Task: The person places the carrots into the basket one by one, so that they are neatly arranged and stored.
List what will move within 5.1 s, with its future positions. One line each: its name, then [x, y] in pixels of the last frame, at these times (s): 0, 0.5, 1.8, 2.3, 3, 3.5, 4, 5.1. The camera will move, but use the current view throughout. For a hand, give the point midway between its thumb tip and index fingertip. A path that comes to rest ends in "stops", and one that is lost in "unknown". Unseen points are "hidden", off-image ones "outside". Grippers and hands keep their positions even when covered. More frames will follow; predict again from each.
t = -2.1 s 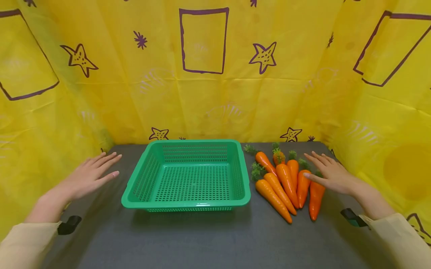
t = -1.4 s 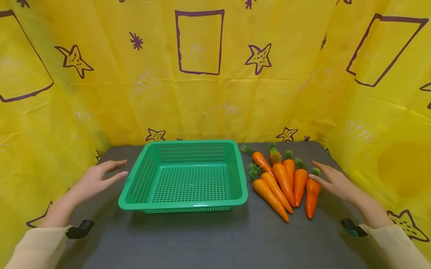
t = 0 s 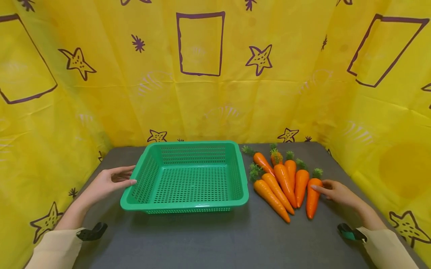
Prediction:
orange toy carrot: [313, 195] [312, 195] [321, 187] [310, 176] [283, 161] [265, 152] [243, 150] [197, 160]
right hand: [317, 187] [315, 189] [320, 178] [308, 164] [281, 148] [262, 141] [238, 142] [192, 155]

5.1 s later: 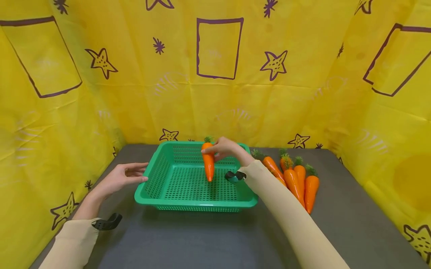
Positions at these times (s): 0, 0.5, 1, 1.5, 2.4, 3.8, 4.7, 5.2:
orange toy carrot: [209, 160] [196, 166] [184, 172] [172, 178] [169, 181] stops
right hand: [204, 155] [191, 161] [180, 164] [169, 171] [175, 166] [223, 153] [268, 156] [292, 161]

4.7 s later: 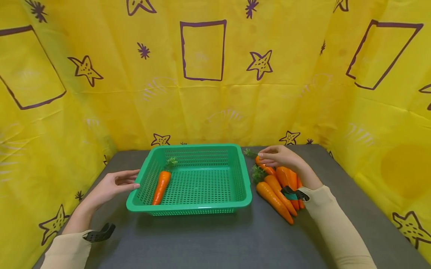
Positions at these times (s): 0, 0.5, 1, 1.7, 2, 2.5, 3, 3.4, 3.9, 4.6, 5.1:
orange toy carrot: [301, 188] [301, 188] [301, 188] [301, 188] [301, 188] [301, 188] [303, 187] [303, 187] [303, 187] [304, 182] [300, 173]
right hand: [258, 155] [282, 158] [300, 167] [313, 176] [312, 180] [307, 180] [306, 181] [308, 179] [305, 181] [308, 176] [299, 168]

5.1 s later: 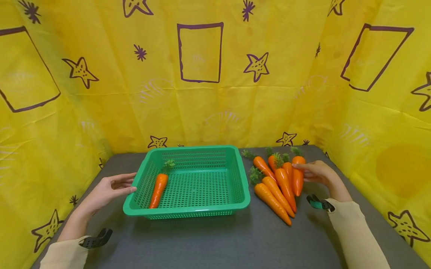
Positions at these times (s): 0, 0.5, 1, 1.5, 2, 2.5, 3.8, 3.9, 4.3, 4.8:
orange toy carrot: [298, 174] [286, 166] [272, 158] [255, 154] [235, 152] [219, 156] [192, 170] [189, 172] [184, 178] [177, 184]
right hand: [297, 168] [284, 160] [269, 154] [251, 149] [230, 148] [214, 151] [185, 164] [183, 166] [176, 173] [169, 180]

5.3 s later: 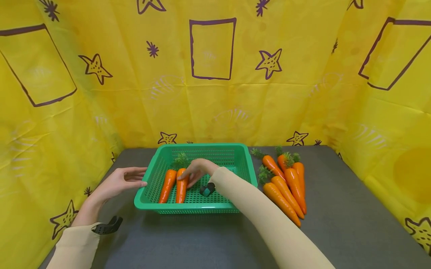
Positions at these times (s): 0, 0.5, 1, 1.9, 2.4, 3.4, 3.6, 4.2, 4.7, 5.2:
right hand: [177, 180] [182, 175] [184, 174] [191, 165] [202, 155] [244, 143] [254, 144] [281, 148] [295, 156] [304, 164]

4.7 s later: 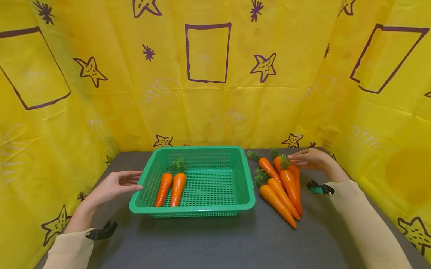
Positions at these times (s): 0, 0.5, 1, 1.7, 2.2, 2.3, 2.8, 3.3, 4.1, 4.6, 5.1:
orange toy carrot: [296, 176] [296, 176] [296, 176] [296, 176] [296, 177] [296, 177] [299, 178] [304, 175] [299, 165] [290, 160] [277, 158]
right hand: [290, 157] [299, 166] [296, 172] [296, 174] [300, 173] [300, 173] [301, 173] [302, 169] [297, 157] [287, 152] [274, 150]

